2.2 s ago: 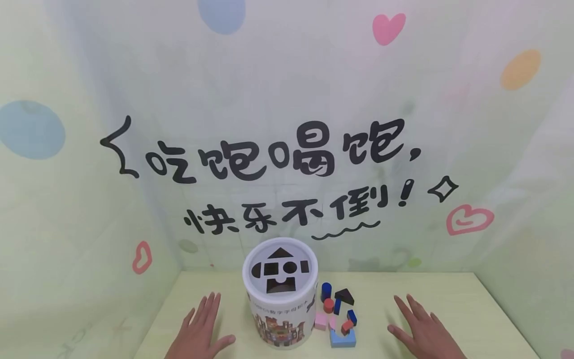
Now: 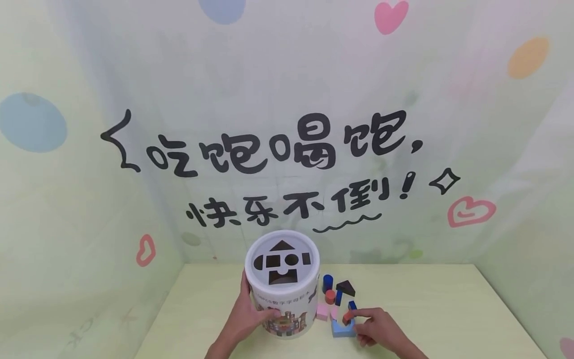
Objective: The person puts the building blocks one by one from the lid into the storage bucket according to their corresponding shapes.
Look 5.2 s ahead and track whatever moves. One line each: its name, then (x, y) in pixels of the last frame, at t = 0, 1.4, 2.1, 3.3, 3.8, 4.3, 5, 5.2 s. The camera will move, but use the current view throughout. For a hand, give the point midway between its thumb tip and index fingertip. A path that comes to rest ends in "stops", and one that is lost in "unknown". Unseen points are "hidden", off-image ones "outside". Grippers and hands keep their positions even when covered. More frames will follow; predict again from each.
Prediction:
light blue arch block: (343, 330) (341, 332) (340, 325) (331, 301) (328, 286) (318, 270) (300, 267) (296, 269)
right hand: (341, 322) (336, 335) (333, 328) (320, 303) (319, 290) (311, 273) (296, 268) (291, 269)

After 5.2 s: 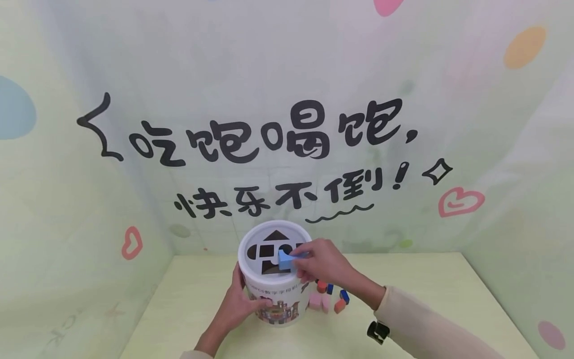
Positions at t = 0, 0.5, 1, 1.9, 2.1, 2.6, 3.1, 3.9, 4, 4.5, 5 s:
light blue arch block: (289, 261) (282, 263) (272, 265) (272, 266) hidden hidden hidden hidden hidden hidden hidden
right hand: (283, 261) (275, 263) (265, 265) (266, 267) (267, 266) (277, 259) (290, 253) (308, 247) (310, 247) (317, 254) (322, 263)

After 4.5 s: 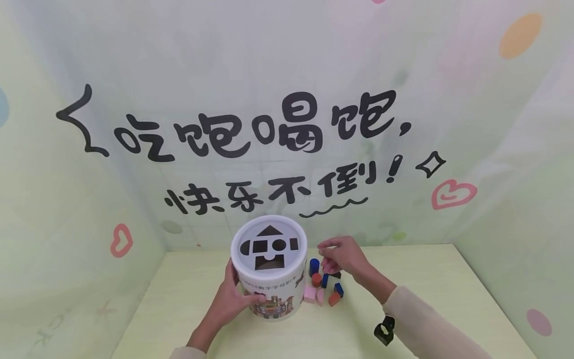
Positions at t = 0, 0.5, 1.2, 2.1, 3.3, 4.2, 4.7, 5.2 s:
orange rectangular block: (334, 299) (334, 299) (334, 299) (334, 299) (332, 297) (329, 299) (327, 299) (326, 289)
right hand: (311, 249) (316, 259) (321, 274) (325, 292) (322, 295) (321, 296) (318, 299) (317, 288)

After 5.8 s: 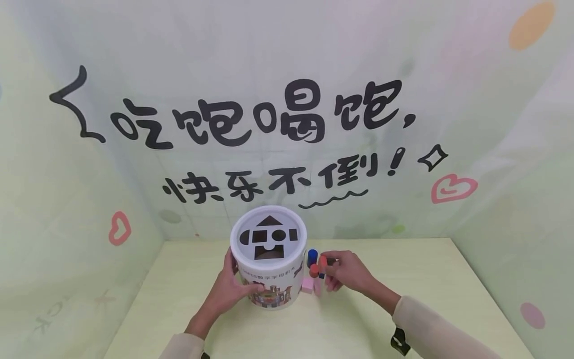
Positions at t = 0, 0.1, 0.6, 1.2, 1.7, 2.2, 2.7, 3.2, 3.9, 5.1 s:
orange rectangular block: (323, 263) (322, 260) (317, 250) (315, 226) (301, 228) (294, 229) hidden hidden hidden hidden
right hand: (310, 264) (310, 260) (306, 249) (303, 226) (289, 228) (283, 231) (290, 228) (309, 229) (322, 246) (326, 276)

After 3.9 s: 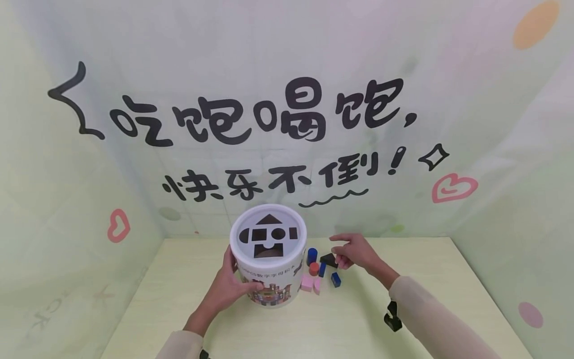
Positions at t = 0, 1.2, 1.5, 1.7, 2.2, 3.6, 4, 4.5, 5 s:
dark blue rectangular block: (335, 279) (335, 279) (335, 279) (335, 279) (335, 279) (331, 253) (324, 249) (321, 237) (312, 223)
right hand: (322, 245) (325, 275) (325, 276) (326, 277) (325, 278) (320, 255) (313, 252) (309, 240) (301, 226)

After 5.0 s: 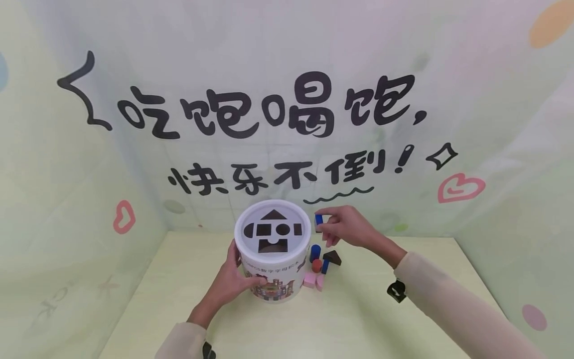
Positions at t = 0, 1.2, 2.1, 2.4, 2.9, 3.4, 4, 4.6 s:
dark blue rectangular block: (319, 219) (300, 222) hidden hidden hidden hidden hidden hidden
right hand: (306, 223) (288, 225) (303, 217) (307, 220) (310, 232) (306, 242) (305, 249) (307, 247)

